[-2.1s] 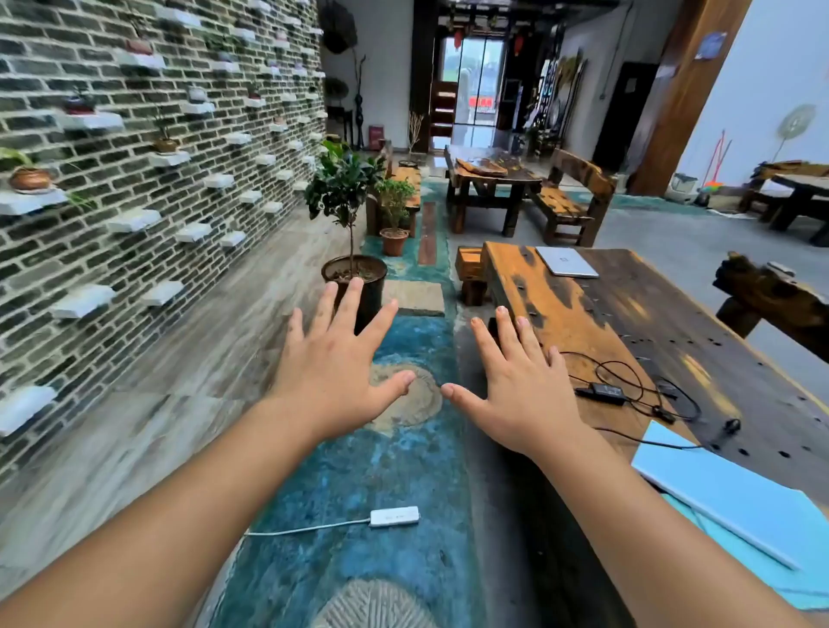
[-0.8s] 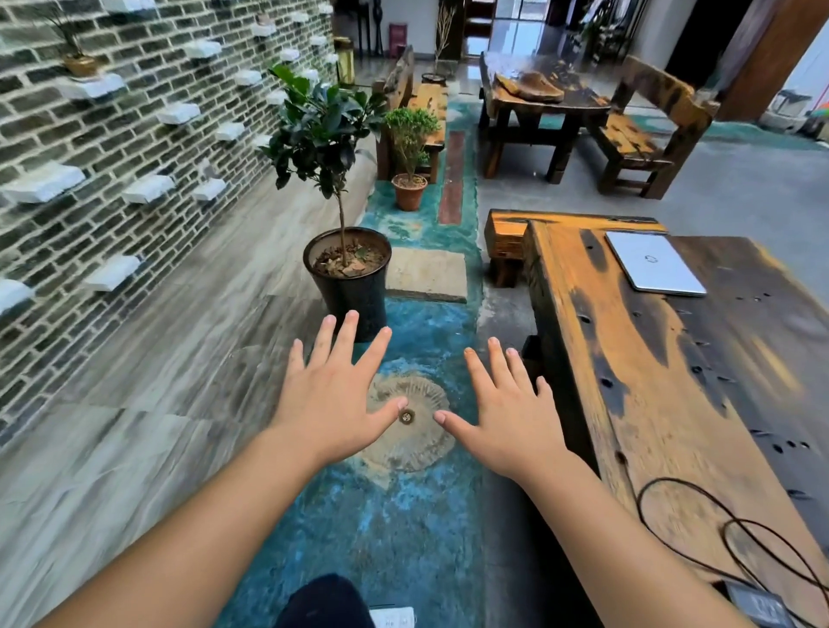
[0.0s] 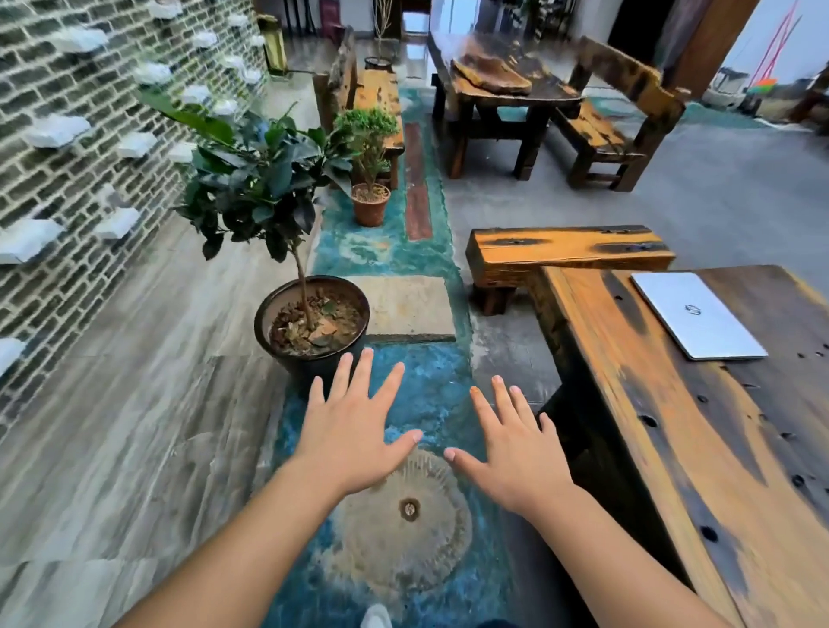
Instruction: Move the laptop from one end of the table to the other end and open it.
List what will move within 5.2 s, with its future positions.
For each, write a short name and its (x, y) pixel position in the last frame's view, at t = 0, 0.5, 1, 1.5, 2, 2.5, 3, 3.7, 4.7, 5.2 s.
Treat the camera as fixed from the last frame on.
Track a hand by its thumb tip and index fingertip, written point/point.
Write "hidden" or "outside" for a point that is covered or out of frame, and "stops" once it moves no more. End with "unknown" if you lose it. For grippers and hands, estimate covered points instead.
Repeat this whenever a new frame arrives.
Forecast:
silver HP laptop: (697, 313) (697, 313) (697, 313) (697, 313) (697, 313) (697, 313) (689, 311) (678, 314) (660, 275) (653, 275)
left hand: (420, 427)/(398, 357) (457, 303)/(442, 264) (548, 244)/(541, 217) (633, 233)/(648, 217) (657, 239)/(679, 236) (674, 261)/(683, 257) (682, 282)/(669, 278) (670, 284)/(659, 282) (649, 245)/(640, 240) (644, 245)/(638, 242)
right hand: (447, 444)/(475, 381) (484, 322)/(503, 294) (555, 269)/(574, 251) (631, 260)/(666, 263) (653, 270)/(692, 287) (680, 290)/(716, 306) (701, 325)/(733, 351) (708, 327)/(710, 357) (691, 291)/(694, 306) (681, 292)/(689, 302)

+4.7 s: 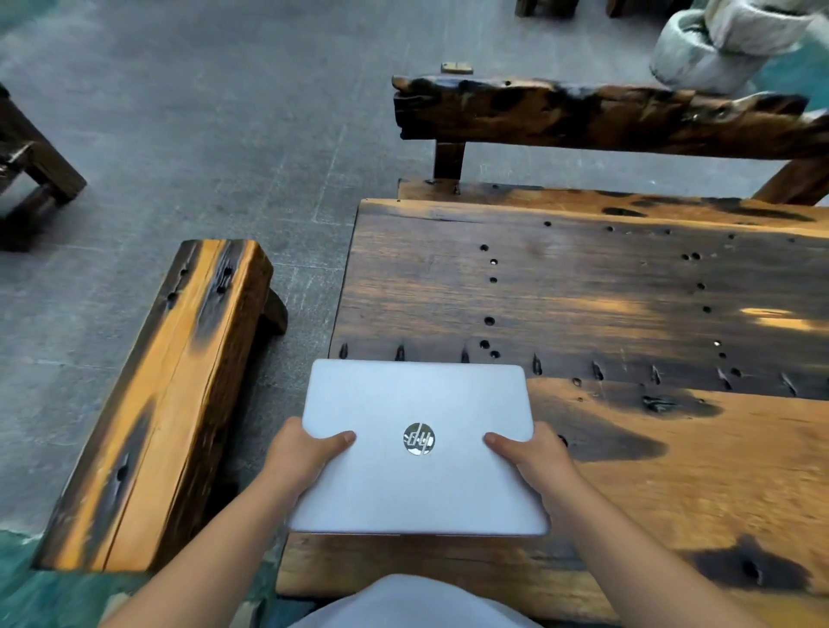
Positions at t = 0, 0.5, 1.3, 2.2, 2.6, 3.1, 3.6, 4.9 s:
silver HP laptop: (418, 443) (433, 478) outside outside outside outside outside outside
left hand: (353, 432)/(327, 430) (365, 461)/(343, 454) outside/(505, 607) outside outside outside outside outside
right hand: (483, 437)/(493, 431) (507, 483)/(516, 468) outside outside outside outside outside outside

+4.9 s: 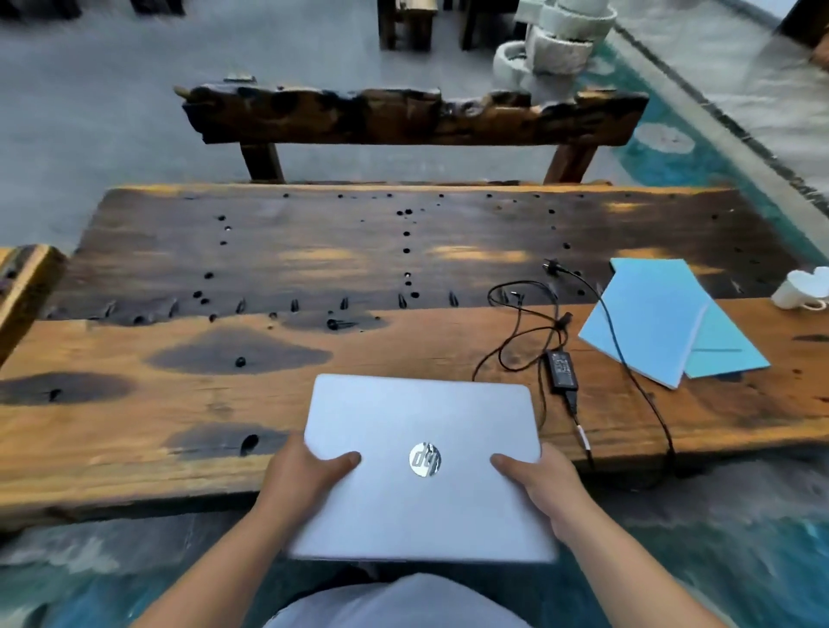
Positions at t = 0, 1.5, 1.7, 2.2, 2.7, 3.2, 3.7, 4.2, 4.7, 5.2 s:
silver HP laptop: (425, 462) (417, 320) (416, 314) (414, 312) (414, 315) (414, 320) (414, 318) (414, 313) stops
left hand: (358, 453)/(332, 441) (377, 311)/(356, 318) (377, 305)/(358, 314) (377, 306)/(352, 313) (378, 312)/(348, 317) (376, 318)/(346, 321) (368, 329)/(348, 326) (361, 336)/(344, 339) (349, 332)/(346, 338) (342, 335)/(347, 336)
right hand: (490, 459)/(497, 446) (458, 314)/(467, 318) (455, 308)/(464, 314) (452, 304)/(472, 308) (454, 307)/(474, 310) (453, 312)/(476, 314) (463, 339)/(480, 332) (463, 347)/(476, 348) (430, 352)/(433, 329) (425, 346)/(421, 345)

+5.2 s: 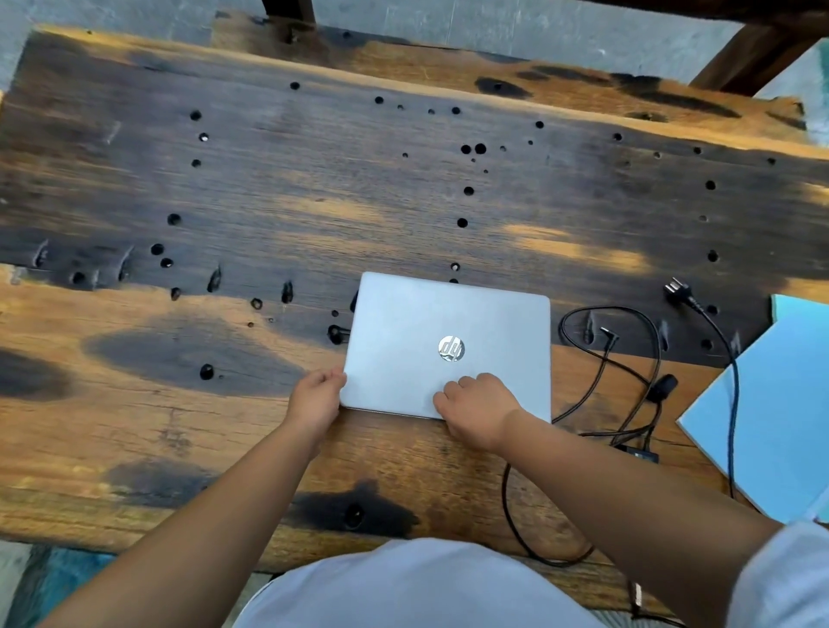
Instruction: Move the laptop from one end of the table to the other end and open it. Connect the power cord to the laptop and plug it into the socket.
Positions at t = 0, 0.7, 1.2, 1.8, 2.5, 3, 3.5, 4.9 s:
silver HP laptop: (449, 348) (449, 351) (450, 350) (451, 351) (454, 300) (454, 293) (454, 291) (444, 287)
left hand: (341, 374)/(349, 374) (415, 417)/(423, 432) (411, 420)/(421, 431) (415, 408)/(423, 429) (417, 412)/(422, 434) (414, 409)/(421, 431) (428, 418)/(426, 435) (591, 482)/(580, 400)
right hand: (456, 408)/(451, 400) (461, 414)/(450, 408) (479, 434)/(467, 422) (476, 358)/(472, 352) (495, 174)/(493, 175) (486, 148)/(487, 150) (498, 227)/(499, 202) (640, 503)/(675, 459)

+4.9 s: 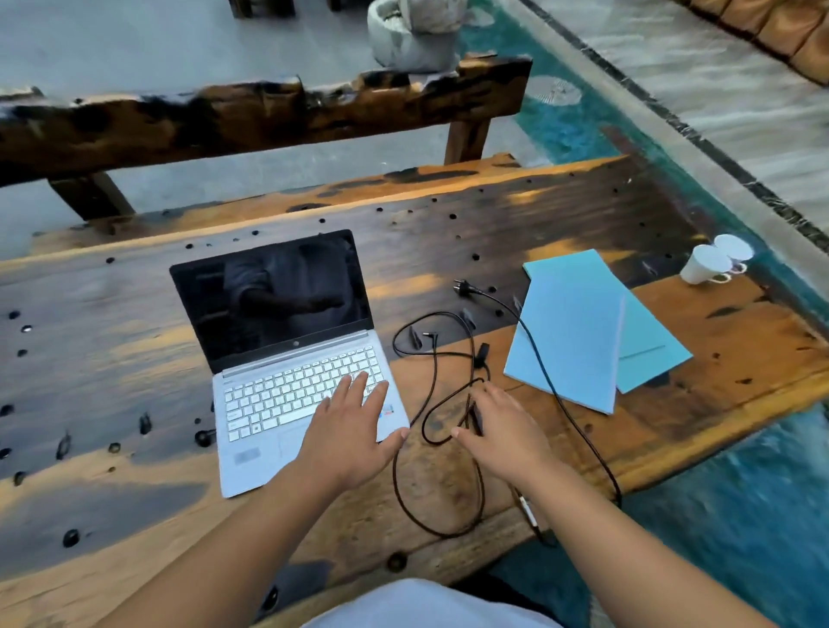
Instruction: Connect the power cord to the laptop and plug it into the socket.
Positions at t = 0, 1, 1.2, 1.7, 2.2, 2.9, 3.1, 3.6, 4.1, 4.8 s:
black power cord with adapter: (477, 412) (492, 438) (492, 437) (491, 429) (492, 435) (494, 437) (493, 438) (494, 439) (494, 442) (491, 428)
left hand: (403, 425)/(383, 376) (434, 344)/(432, 344) (429, 342)/(430, 347) (401, 342)/(398, 333) (397, 374)/(399, 368) (387, 362)/(367, 345) (387, 361)/(367, 345) (386, 361)/(367, 344) (376, 356)/(369, 347) (402, 348)/(380, 328)
right hand: (452, 426)/(470, 386) (431, 335)/(433, 334) (428, 335)/(428, 334) (402, 330)/(403, 328) (393, 334)/(392, 335) (386, 336)/(384, 336) (387, 336)/(385, 338) (384, 335)/(381, 337) (389, 339)/(381, 337) (403, 343)/(404, 326)

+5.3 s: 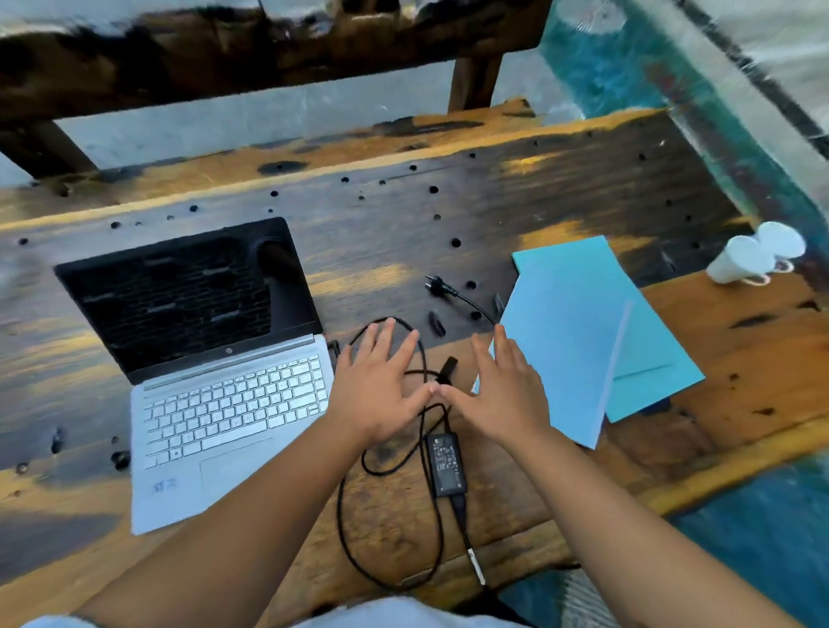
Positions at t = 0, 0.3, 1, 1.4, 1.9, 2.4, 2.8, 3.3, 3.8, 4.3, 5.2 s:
black power cord with adapter: (446, 464) (446, 464) (436, 480) (442, 468) (451, 468) (449, 490) (464, 543) outside (481, 581) (439, 578) (431, 627)
left hand: (433, 379)/(413, 328) (482, 367)/(459, 319) (469, 299)/(472, 306) (476, 305)/(484, 314) (487, 373)/(492, 387) (564, 589)/(558, 608) outside outside outside outside outside
right hand: (438, 380)/(475, 331) (478, 372)/(509, 335) (490, 319)/(493, 334) (496, 338)/(492, 349) (505, 438)/(503, 459) outside outside outside outside outside outside

